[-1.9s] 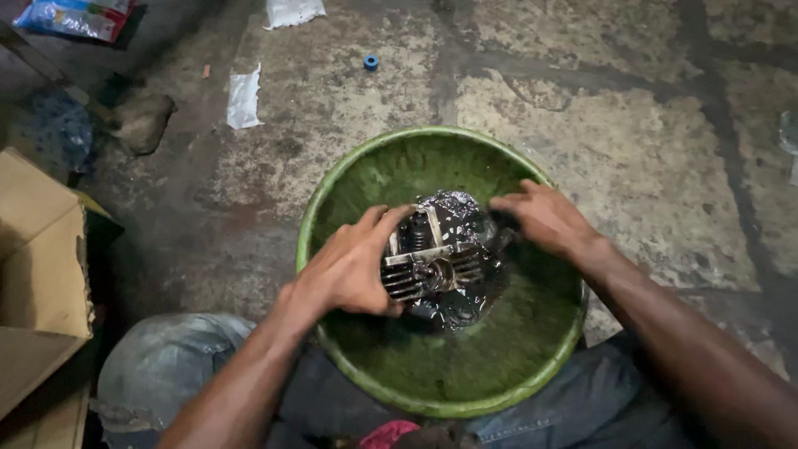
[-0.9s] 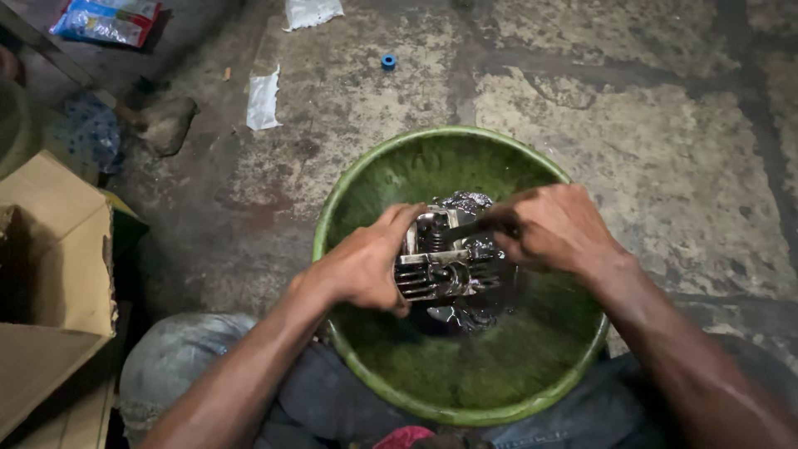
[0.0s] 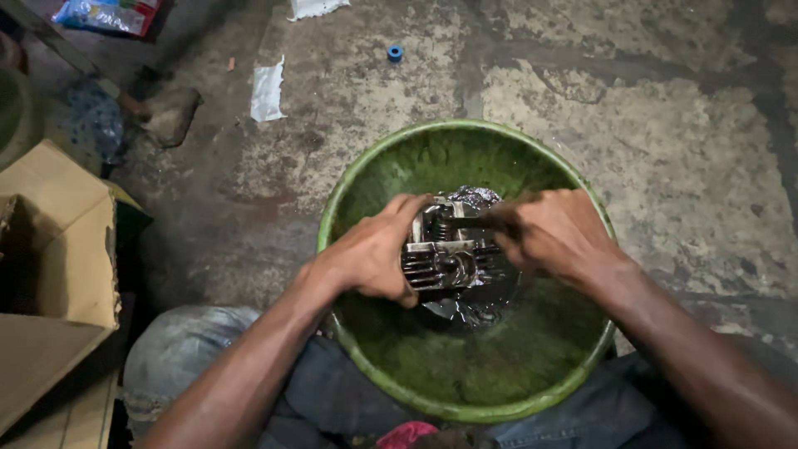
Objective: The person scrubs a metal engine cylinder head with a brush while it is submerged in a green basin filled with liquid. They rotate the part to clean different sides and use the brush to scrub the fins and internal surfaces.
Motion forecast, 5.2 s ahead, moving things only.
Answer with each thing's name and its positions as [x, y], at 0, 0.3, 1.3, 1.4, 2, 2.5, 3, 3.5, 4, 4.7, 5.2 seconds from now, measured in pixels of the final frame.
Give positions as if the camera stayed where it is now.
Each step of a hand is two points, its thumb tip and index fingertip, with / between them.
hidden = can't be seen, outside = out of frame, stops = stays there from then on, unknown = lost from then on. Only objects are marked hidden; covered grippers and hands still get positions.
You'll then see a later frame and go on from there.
flat metal scraper blade: [480, 223] [483, 218] [481, 213] [483, 215] [487, 215] [478, 217] [501, 225] [498, 222] [481, 226] [483, 217] [507, 202]
right hand: [500, 234]/[483, 213] [510, 225]/[489, 212] [515, 223]/[500, 198] [515, 226]/[499, 208] [516, 219]/[507, 212] [500, 227]/[497, 209] [522, 237]/[518, 218] [519, 234]/[514, 221] [497, 234]/[507, 225] [515, 221]/[525, 222] [529, 213]/[526, 193]

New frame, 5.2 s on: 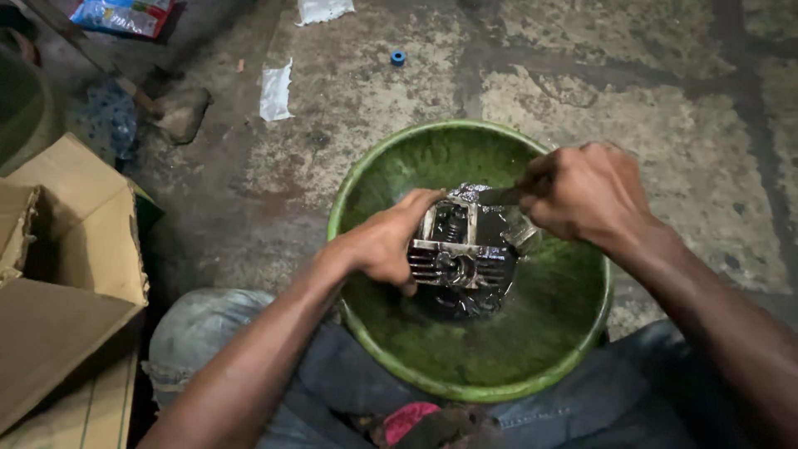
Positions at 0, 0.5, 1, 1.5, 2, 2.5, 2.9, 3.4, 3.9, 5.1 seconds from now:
flat metal scraper blade: [509, 195] [501, 206] [505, 202] [493, 207] [491, 211] [507, 195] [497, 191] [491, 211] [486, 207] [503, 211]
left hand: [411, 291]/[442, 189] [415, 290]/[440, 189] [414, 289]/[440, 190] [413, 287]/[435, 185] [408, 292]/[439, 189] [411, 289]/[428, 182] [412, 290]/[424, 183] [413, 292]/[435, 190] stops
right hand: [529, 204]/[526, 186] [517, 206]/[510, 198] [526, 207]/[521, 196] [516, 212]/[505, 201] [507, 217]/[500, 202] [526, 198]/[520, 182] [515, 193]/[506, 184] [504, 234]/[499, 216] [512, 215]/[502, 207] [528, 223]/[518, 217]

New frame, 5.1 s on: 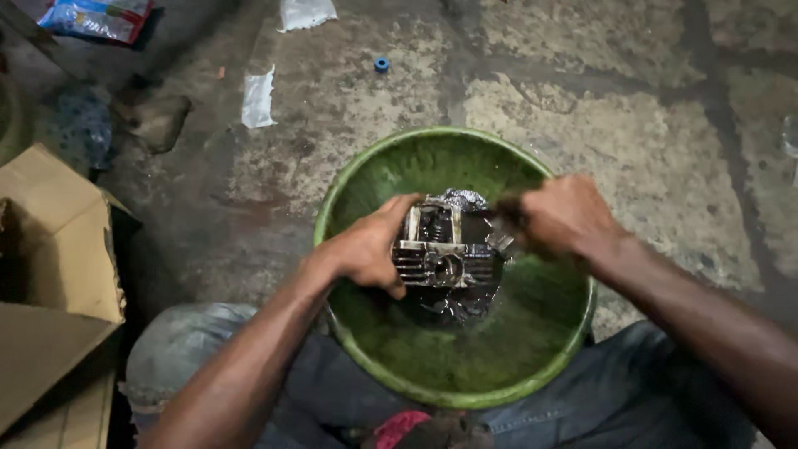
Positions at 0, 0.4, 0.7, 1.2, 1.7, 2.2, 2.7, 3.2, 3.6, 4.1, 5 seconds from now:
flat metal scraper blade: [489, 213] [512, 224] [498, 232] [501, 234] [488, 232] [498, 230] [490, 233] [484, 236] [484, 238] [479, 241] [477, 246]
right hand: [514, 225]/[504, 219] [537, 235]/[535, 218] [519, 240]/[512, 224] [515, 240]/[515, 227] [506, 238]/[502, 225] [512, 237]/[516, 225] [500, 234]/[493, 224] [498, 245]/[499, 231] [499, 247]/[494, 227] [491, 250]/[492, 232] [489, 258]/[488, 238]

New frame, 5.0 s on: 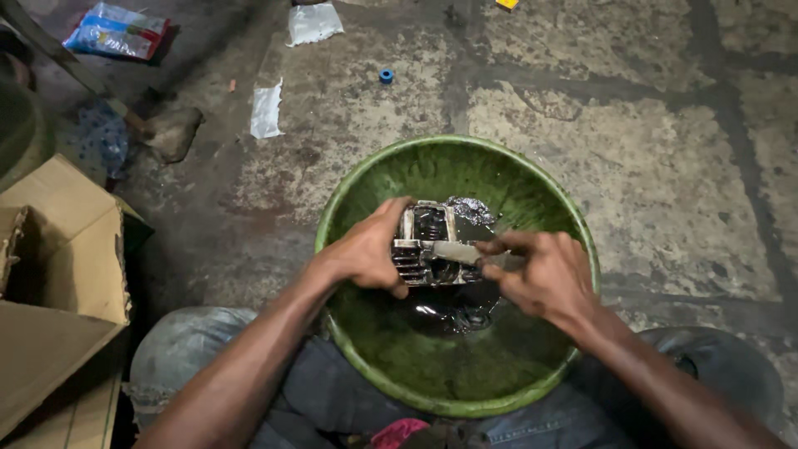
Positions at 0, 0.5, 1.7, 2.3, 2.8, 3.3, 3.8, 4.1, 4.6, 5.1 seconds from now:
flat metal scraper blade: [474, 256] [472, 246] [448, 255] [444, 255] [512, 224] [498, 254] [514, 224] [478, 255] [458, 248] [460, 247]
left hand: [406, 292]/[409, 194] [402, 295]/[415, 196] [392, 292]/[412, 199] [394, 289]/[407, 196] [398, 295]/[417, 195] [417, 297]/[440, 217] [412, 285]/[422, 212] [418, 284]/[423, 211] [421, 287]/[422, 215] [425, 290]/[423, 215]
right hand: [485, 267]/[485, 247] [483, 255]/[479, 239] [462, 259]/[457, 252] [470, 258]/[461, 254] [515, 232]/[521, 217] [520, 260]/[531, 249] [530, 230]/[527, 217] [495, 263]/[494, 243] [468, 268]/[485, 249] [474, 254]/[482, 237]

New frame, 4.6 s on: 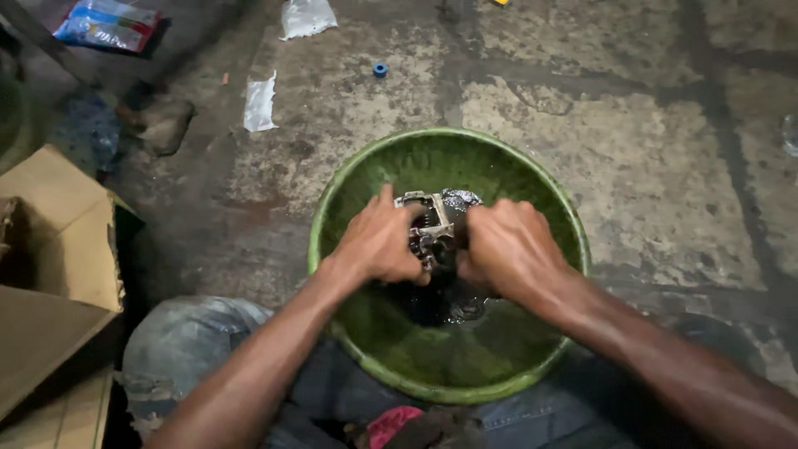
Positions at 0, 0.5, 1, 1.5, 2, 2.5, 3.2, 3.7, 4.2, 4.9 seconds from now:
flat metal scraper blade: [458, 239] [459, 238] [458, 242] [461, 240] [463, 238] [464, 239] [464, 236] [466, 234] [455, 235] [503, 268]
left hand: [420, 278]/[421, 207] [425, 281]/[422, 208] [424, 278]/[422, 207] [423, 278]/[421, 205] [422, 271]/[418, 202] [418, 273]/[417, 204] [417, 274]/[410, 201] [418, 272]/[412, 201] [413, 271]/[412, 201] [458, 265]/[438, 220]
right hand: [467, 259]/[484, 240] [473, 245]/[481, 229] [479, 257]/[488, 241] [458, 243]/[457, 231] [475, 238]/[473, 224] [481, 240]/[492, 226] [482, 220]/[488, 219] [472, 225]/[477, 212] [463, 226]/[450, 215] [522, 257]/[508, 238]

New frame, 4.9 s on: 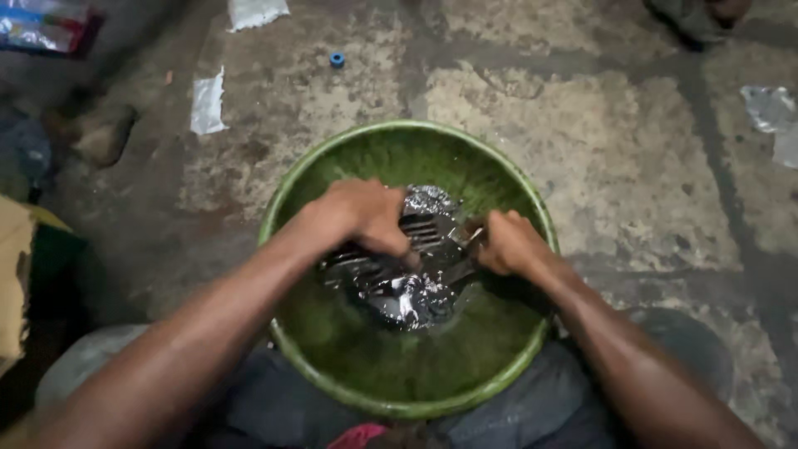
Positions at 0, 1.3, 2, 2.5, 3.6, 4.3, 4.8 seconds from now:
finned metal engine cylinder head: [384, 243] [389, 255] [385, 252] [384, 251] [391, 248] [402, 246] [400, 244]
flat metal scraper blade: [466, 266] [482, 195] [427, 228] [431, 226] [423, 211] [439, 211] [432, 214]
left hand: [408, 269]/[390, 220] [366, 224]/[363, 225] [371, 229]/[360, 225] [369, 234]/[360, 225] [382, 231]/[358, 220] [391, 228]/[353, 219] [390, 225]/[358, 220]
right hand: [485, 253]/[470, 234] [461, 222]/[467, 219] [423, 257]/[419, 249] [426, 252]/[426, 243] [414, 255]/[416, 244] [431, 249]/[429, 246] [423, 249]/[431, 247]

